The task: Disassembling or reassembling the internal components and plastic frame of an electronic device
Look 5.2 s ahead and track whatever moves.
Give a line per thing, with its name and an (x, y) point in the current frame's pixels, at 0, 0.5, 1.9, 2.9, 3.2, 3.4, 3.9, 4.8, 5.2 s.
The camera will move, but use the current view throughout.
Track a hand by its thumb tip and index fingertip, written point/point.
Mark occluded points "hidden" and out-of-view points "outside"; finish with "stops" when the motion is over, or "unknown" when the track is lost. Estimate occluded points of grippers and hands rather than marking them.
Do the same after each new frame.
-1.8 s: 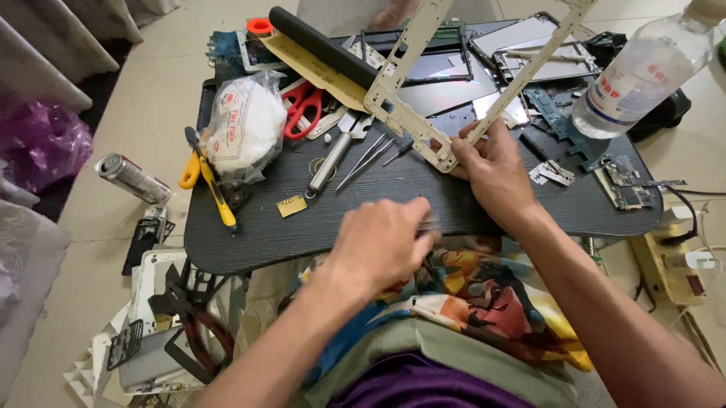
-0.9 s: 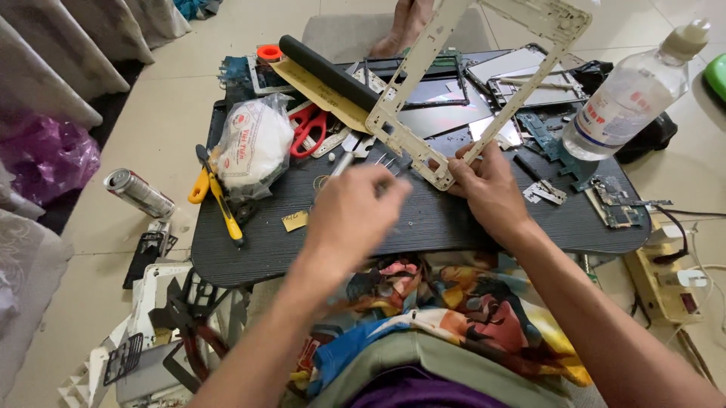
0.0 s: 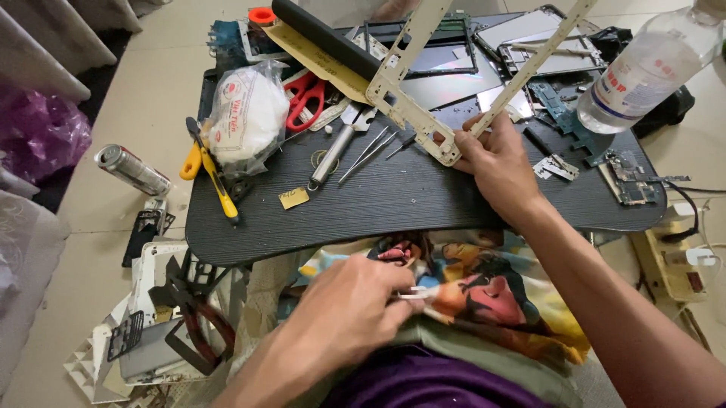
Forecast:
white plastic tablet frame: (485, 51) (485, 47) (486, 35) (486, 35) (487, 36) (489, 33) (485, 44) (476, 66) (471, 67)
flat silver metal tweezers: (415, 294) hidden hidden hidden hidden hidden hidden (428, 161) (420, 159)
left hand: (415, 302)/(408, 310) (466, 295)/(456, 311) (442, 162)/(435, 157) (444, 160)/(435, 166) (442, 163)/(439, 166) (443, 163)/(436, 166) (440, 153)/(433, 164) (447, 159)/(435, 161) (445, 152)/(432, 162)
right hand: (461, 135)/(467, 127) (459, 135)/(463, 129) (460, 135)/(468, 124) (460, 134)/(467, 122) (460, 134)/(466, 123) (462, 135)/(469, 124) (459, 130)/(467, 120) (462, 125)/(469, 122) (463, 120)/(469, 120)

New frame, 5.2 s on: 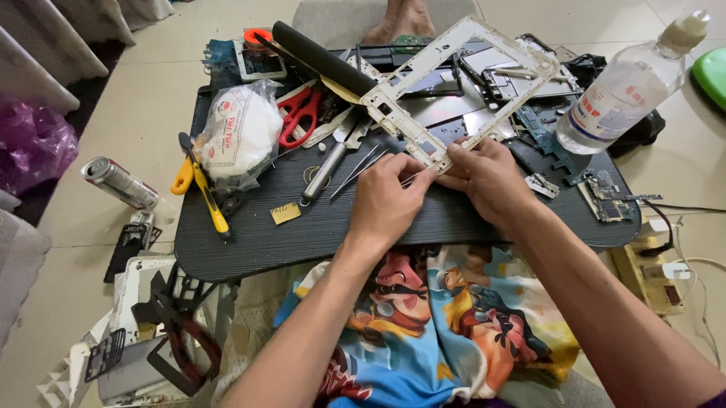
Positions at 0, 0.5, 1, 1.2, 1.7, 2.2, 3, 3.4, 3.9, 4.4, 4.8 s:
white plastic tablet frame: (459, 93) (456, 85) (466, 86) (469, 84) (462, 94) (465, 92) (465, 84) (465, 81) (465, 81) (467, 79) (474, 87)
flat silver metal tweezers: (413, 178) (407, 178) (398, 178) (381, 189) stops
pointed metal tweezers: (356, 171) (356, 171) (356, 171) (356, 171) (393, 174) (432, 177) (425, 177) (425, 178) (418, 180) (409, 179) (420, 182)
left hand: (437, 171)/(424, 180) (430, 180)/(425, 181) (409, 186)/(400, 183) (387, 172)/(381, 171) (378, 167)/(374, 162) (422, 183)/(421, 187) (419, 179)/(417, 189) (420, 181)/(417, 192) (425, 186)/(414, 188) stops

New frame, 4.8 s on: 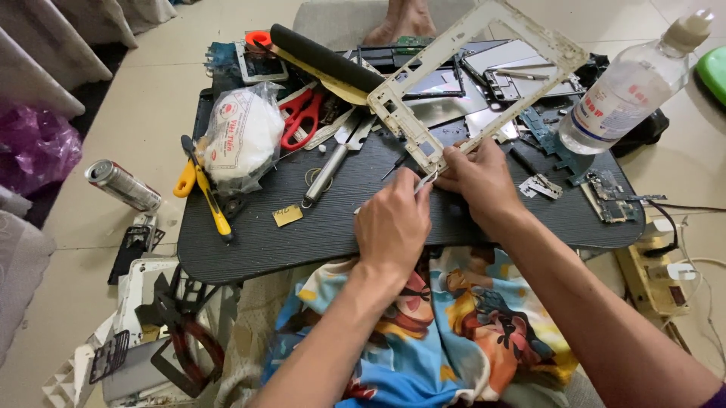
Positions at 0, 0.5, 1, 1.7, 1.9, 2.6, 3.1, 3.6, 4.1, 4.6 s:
white plastic tablet frame: (475, 87) (479, 88) (479, 85) (480, 76) (458, 88) (411, 111) (409, 115) (410, 112) (416, 109) (417, 100)
pointed metal tweezers: (422, 182) (418, 180) (417, 179) (391, 166) (360, 146) (327, 151) (363, 163) hidden hidden hidden
left hand: (428, 187)/(418, 191) (428, 182)/(417, 189) (429, 179)/(418, 187) (402, 175)/(397, 157) (366, 162)/(364, 144) (334, 156)/(336, 149) (360, 162)/(355, 167) (382, 171)/(365, 175) (386, 176)/(367, 181) (390, 178)/(369, 186)
right hand: (450, 146)/(458, 145) (449, 145)/(458, 148) (453, 146)/(459, 146) (459, 143)/(464, 139) (467, 143)/(460, 136) (474, 134)/(466, 133) (446, 153)/(475, 130) (434, 164)/(480, 121) (437, 163)/(484, 117) (443, 161)/(486, 117)

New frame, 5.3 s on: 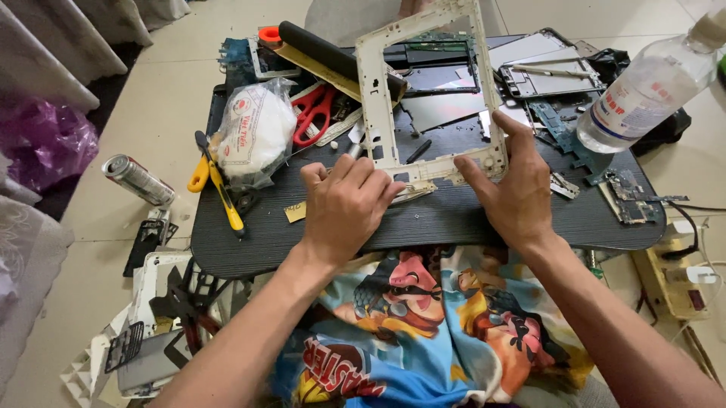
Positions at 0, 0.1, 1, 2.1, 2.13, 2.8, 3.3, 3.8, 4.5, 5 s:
white plastic tablet frame: (429, 95) (427, 94) (430, 81) (427, 90) (429, 88) (426, 93) (424, 92) (424, 100) (437, 107) (467, 91)
pointed metal tweezers: hidden hidden hidden hidden hidden hidden hidden hidden (382, 173) (397, 164)
left hand: (404, 177)/(379, 185) (402, 173)/(379, 182) (393, 171)/(374, 177) (403, 174)/(381, 179) (404, 174)/(382, 179) (404, 176)/(382, 181) (402, 175)/(381, 181) (401, 173)/(381, 180) (396, 170)/(377, 170) (416, 162)/(395, 166)
right hand: (457, 155)/(498, 111) (457, 156)/(499, 110) (456, 162)/(501, 113) (451, 162)/(498, 114) (451, 161)/(499, 113) (454, 156)/(498, 113) (455, 158)/(500, 112) (459, 155)/(493, 118) (492, 125)/(481, 148) (475, 134)/(476, 135)

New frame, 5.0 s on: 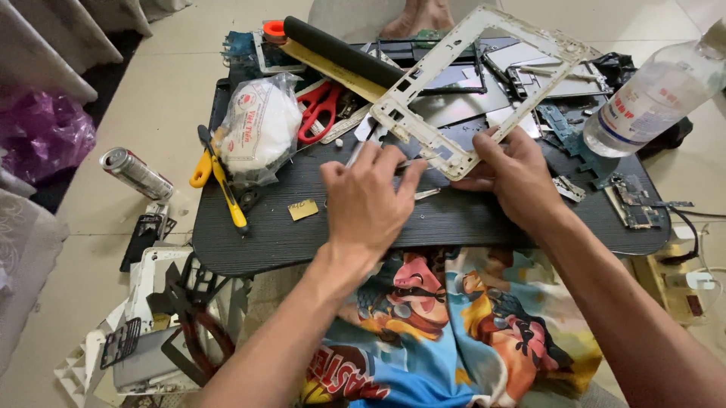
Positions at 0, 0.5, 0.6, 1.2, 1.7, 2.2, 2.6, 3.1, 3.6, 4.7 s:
white plastic tablet frame: (476, 93) (476, 86) (475, 87) (479, 80) (478, 80) (484, 71) (487, 68) (488, 62) (487, 67) (485, 69)
pointed metal tweezers: (406, 163) (413, 172) (415, 173) (423, 183) hidden hidden hidden (425, 185) (419, 183) hidden
left hand: (426, 162)/(404, 166) (438, 182)/(415, 201) (436, 182)/(415, 201) (440, 186)/(416, 196) (436, 186)/(416, 202) (437, 184)/(412, 198) (434, 185)/(411, 202) (437, 192)/(411, 200) (433, 185)/(409, 195) (435, 178)/(411, 195)
right hand: (484, 136)/(484, 137) (475, 143)/(480, 144) stops

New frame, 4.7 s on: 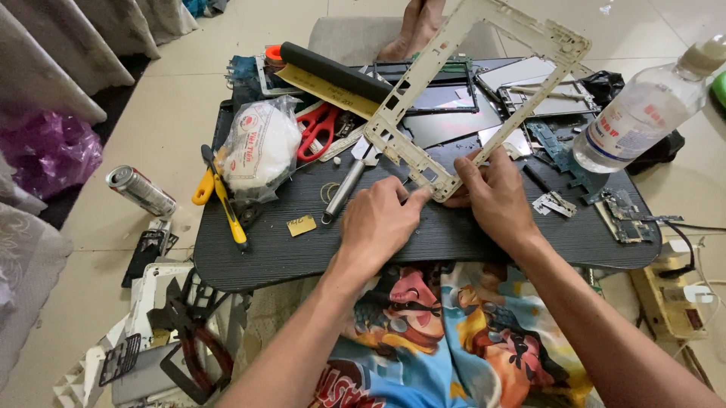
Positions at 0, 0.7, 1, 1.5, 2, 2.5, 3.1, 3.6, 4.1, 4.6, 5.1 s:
white plastic tablet frame: (474, 91) (475, 93) (475, 89) (474, 91) (477, 92) (478, 89) (479, 90) (482, 93) (481, 91) (492, 86) (496, 83)
pointed metal tweezers: hidden (406, 183) (405, 183) (405, 183) (404, 183) (406, 181) (408, 178) (407, 180) (408, 178) (410, 176) (397, 160)
left hand: (428, 195)/(406, 211) (424, 194)/(407, 212) (425, 193)/(408, 213) (426, 192)/(408, 213) (419, 196)/(403, 215) (422, 197)/(406, 213) (420, 190)/(405, 211) (427, 195)/(409, 211) (423, 195)/(409, 213) (425, 193)/(406, 204) (409, 161)/(389, 180)

